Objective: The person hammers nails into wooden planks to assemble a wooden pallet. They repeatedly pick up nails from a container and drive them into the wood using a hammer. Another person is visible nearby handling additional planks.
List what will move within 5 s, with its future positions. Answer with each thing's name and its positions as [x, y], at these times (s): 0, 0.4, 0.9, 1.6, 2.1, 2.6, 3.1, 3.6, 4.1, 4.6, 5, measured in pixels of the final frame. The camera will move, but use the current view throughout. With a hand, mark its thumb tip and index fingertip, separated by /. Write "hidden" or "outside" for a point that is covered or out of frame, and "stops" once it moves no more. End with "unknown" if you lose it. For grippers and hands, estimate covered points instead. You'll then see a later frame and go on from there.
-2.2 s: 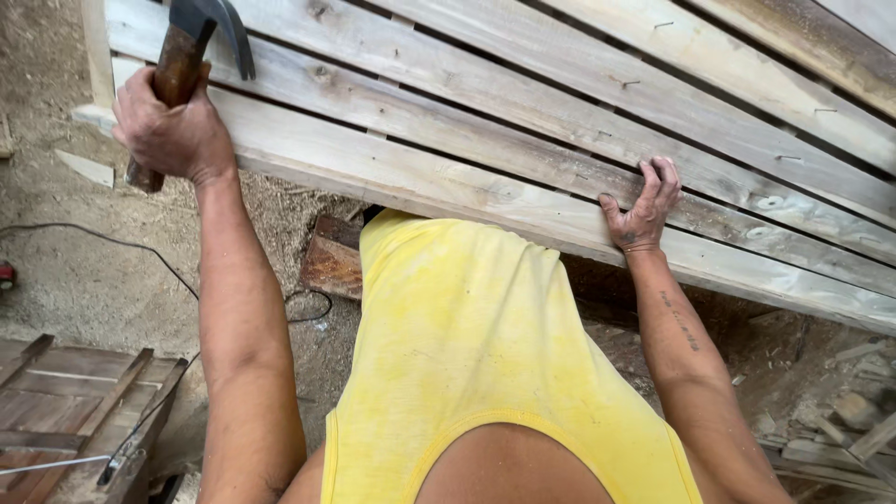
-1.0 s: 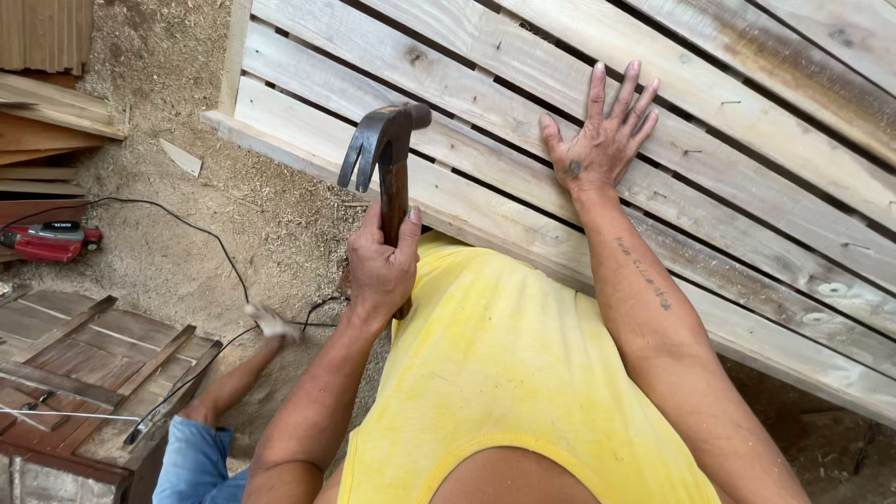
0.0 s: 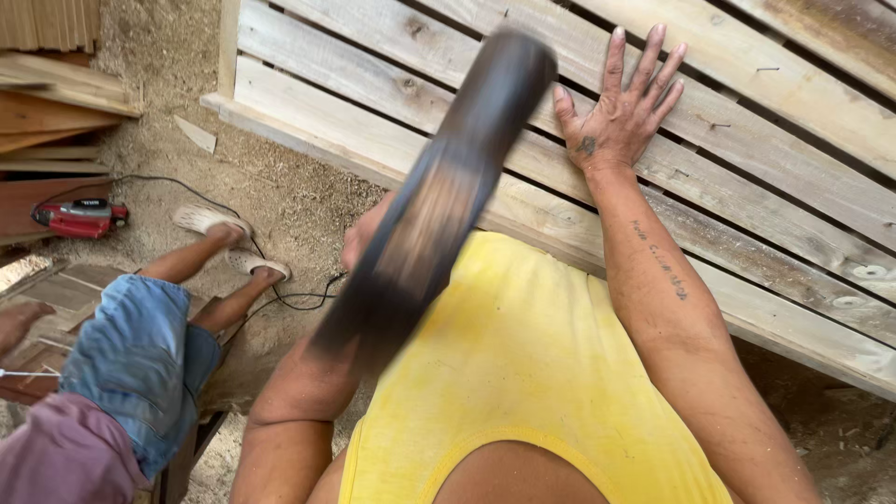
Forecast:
claw hammer with wooden handle: [420, 231] [426, 151] [436, 147] [452, 107] [463, 31] [458, 118] [428, 175] [375, 280] [412, 178] [432, 171] [422, 173]
left hand: [434, 222]/[417, 194] [440, 188]/[430, 186] [445, 185]/[431, 169] [459, 157]/[443, 160] [473, 81]/[461, 83] [459, 151]/[443, 151] [432, 216]/[420, 223] [425, 208]/[413, 209] [413, 209]/[404, 223] [447, 176]/[426, 180] [440, 162]/[426, 158]

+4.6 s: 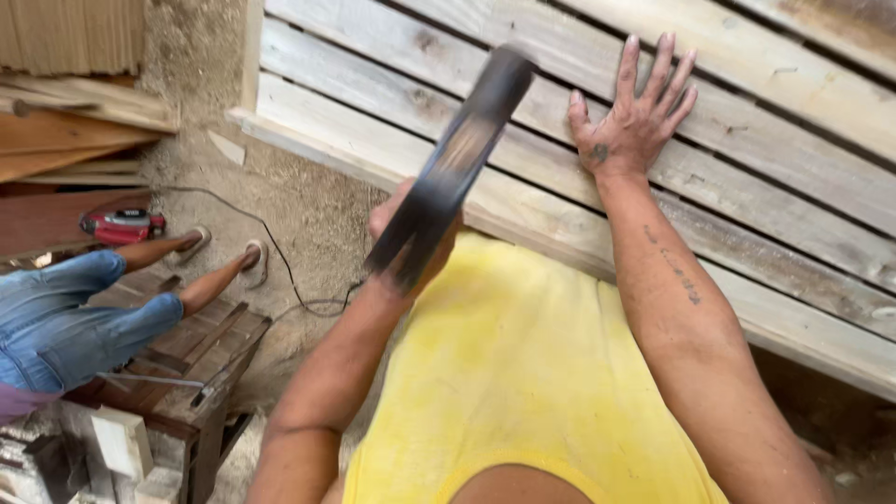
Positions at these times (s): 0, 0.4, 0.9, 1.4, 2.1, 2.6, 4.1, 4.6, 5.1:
claw hammer with wooden handle: [445, 175] [433, 177] [473, 80] [444, 49] [478, 12] [485, 44] [483, 97] [571, 139] [773, 136]
left hand: [459, 180]/[440, 184] [450, 166]/[437, 162] [480, 112]/[464, 122] [465, 90]/[455, 85] [506, 42]/[492, 51] [495, 51]/[475, 61] [501, 150]/[485, 170] [595, 170]/[583, 185] [779, 143]/[748, 136]
right hand: [574, 100]/[628, 38] [578, 94]/[634, 30] [580, 90]/[643, 27] [578, 93]/[638, 30] [575, 96]/[631, 33] [571, 101]/[625, 41] [818, 134]/[879, 89] [832, 113]/outside [823, 120]/[894, 85]

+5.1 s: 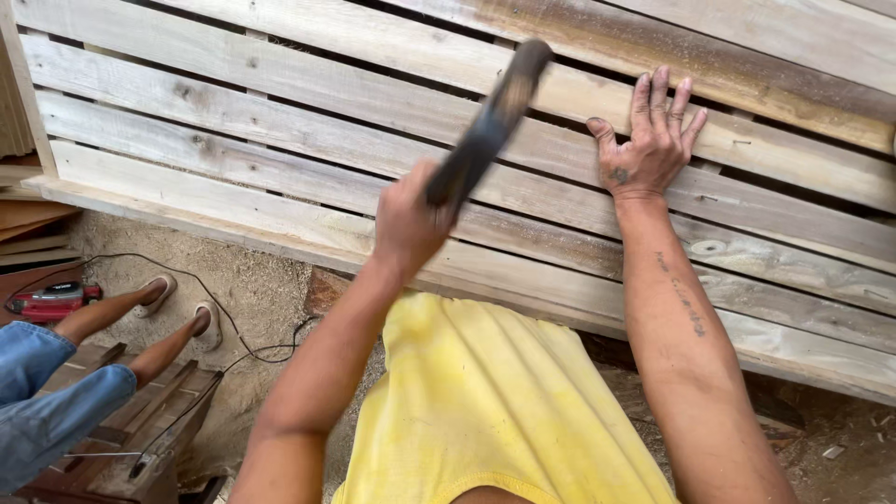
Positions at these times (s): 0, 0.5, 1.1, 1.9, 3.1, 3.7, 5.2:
claw hammer with wooden handle: [469, 154] [476, 135] [459, 138] [347, 219] [352, 219] [354, 221] [435, 183]
left hand: [471, 160]/[452, 157] [474, 162]/[455, 162] [463, 170]/[442, 173] [363, 243]/[348, 262] [364, 244]/[355, 263] [366, 246]/[356, 265] [448, 212]/[432, 215]
right hand: [589, 116]/[645, 72] [587, 120]/[639, 85] [588, 117]/[641, 80] [563, 181]/[614, 133] [532, 253]/[561, 192] [560, 202]/[598, 146] [563, 172]/[605, 124]

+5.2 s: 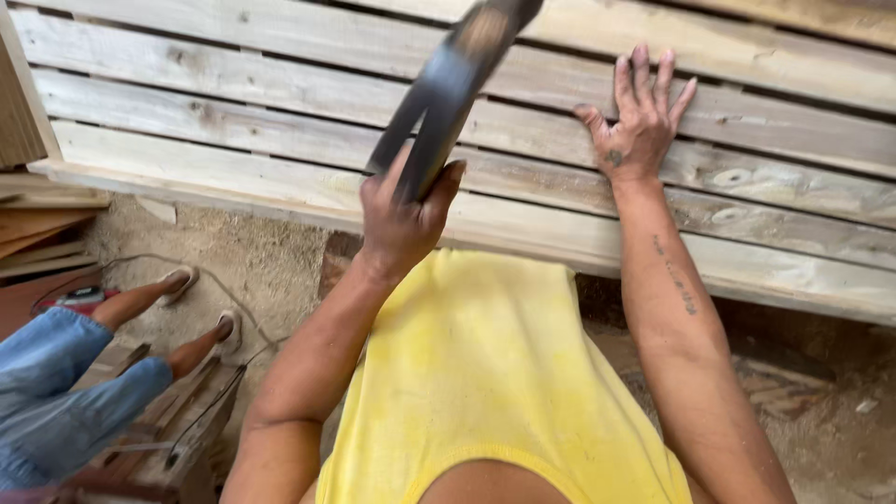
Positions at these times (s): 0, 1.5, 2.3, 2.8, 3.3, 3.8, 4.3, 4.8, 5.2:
claw hammer with wooden handle: [437, 126] [380, 186] [448, 166] [419, 159] [445, 195] [388, 263] [437, 202] [403, 214] [432, 203]
left hand: [453, 156]/[437, 162] [399, 217]/[394, 239] [453, 186]/[434, 195] [435, 186]/[421, 188] [441, 239]/[427, 246] [430, 237]/[418, 234] [436, 236]/[423, 241] [422, 239]/[417, 262] [447, 226]/[439, 239]
right hand: [574, 111]/[616, 57] [560, 145]/[590, 104] [560, 150]/[586, 110] [555, 148]/[584, 110] [559, 150]/[585, 106] [554, 143]/[586, 106] [557, 133]/[583, 97] [652, 194]/[705, 134] [642, 186]/[684, 129]

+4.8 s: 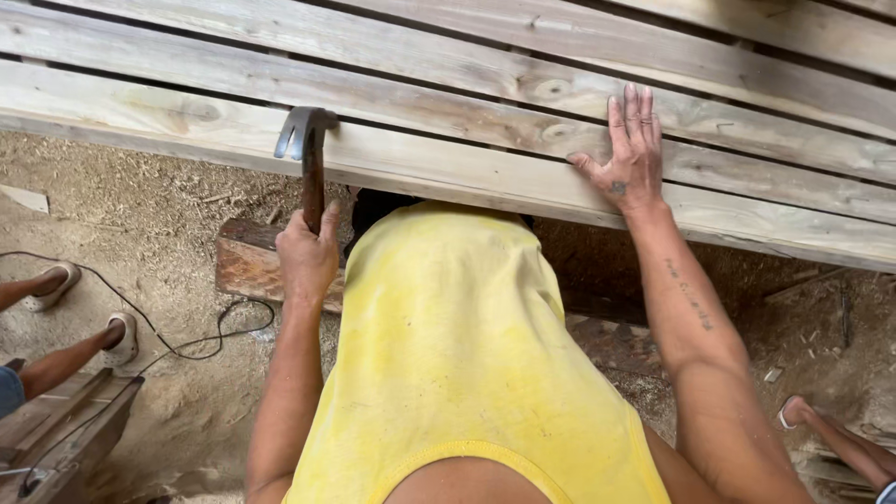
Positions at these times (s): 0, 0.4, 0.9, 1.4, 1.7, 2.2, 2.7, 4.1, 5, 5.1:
claw hammer with wooden handle: [312, 179] [343, 167] [346, 169] [415, 142] [411, 156] [410, 179] [409, 159] [524, 205] [504, 153] [507, 189]
left hand: [335, 207]/[332, 232] [361, 191]/[355, 206] [365, 194]/[362, 221] [427, 187]/[409, 199] [417, 189]/[399, 200] [428, 189]/[421, 180] [406, 197]/[389, 207] [533, 213]/[518, 206] [505, 188]/[495, 190] [524, 197]/[513, 181]
right hand: [568, 157]/[614, 97] [558, 151]/[596, 93] [542, 150]/[576, 97] [542, 148]/[576, 98] [542, 149]/[575, 97] [544, 152]/[579, 104] [537, 158]/[567, 116] [615, 150]/[654, 111] [616, 148]/[646, 113] [617, 149]/[647, 115]

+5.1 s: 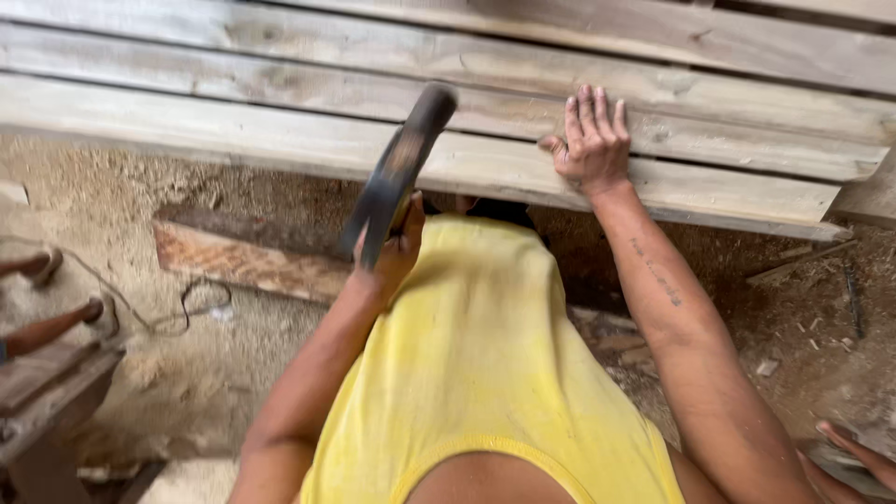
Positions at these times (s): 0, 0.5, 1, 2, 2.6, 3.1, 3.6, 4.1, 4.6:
claw hammer with wooden handle: [399, 175] [418, 162] [414, 174] [557, 145] [549, 154] [555, 155] [550, 156] [709, 235] [731, 218]
left hand: [415, 181]/[406, 167] [418, 195]/[403, 202] [419, 196]/[400, 203] [544, 187]/[525, 187] [538, 181]/[523, 173] [532, 185]/[514, 179] [542, 183]/[510, 185] [707, 246]/[694, 231] [703, 235]/[687, 228]
right hand: [539, 134]/[570, 100] [536, 136]/[568, 101] [586, 132]/[616, 101] [647, 142]/[685, 102] [641, 147]/[673, 110] [639, 159]/[661, 139] [767, 193]/[751, 191] [730, 210]/[715, 210] [735, 208]/[728, 211]

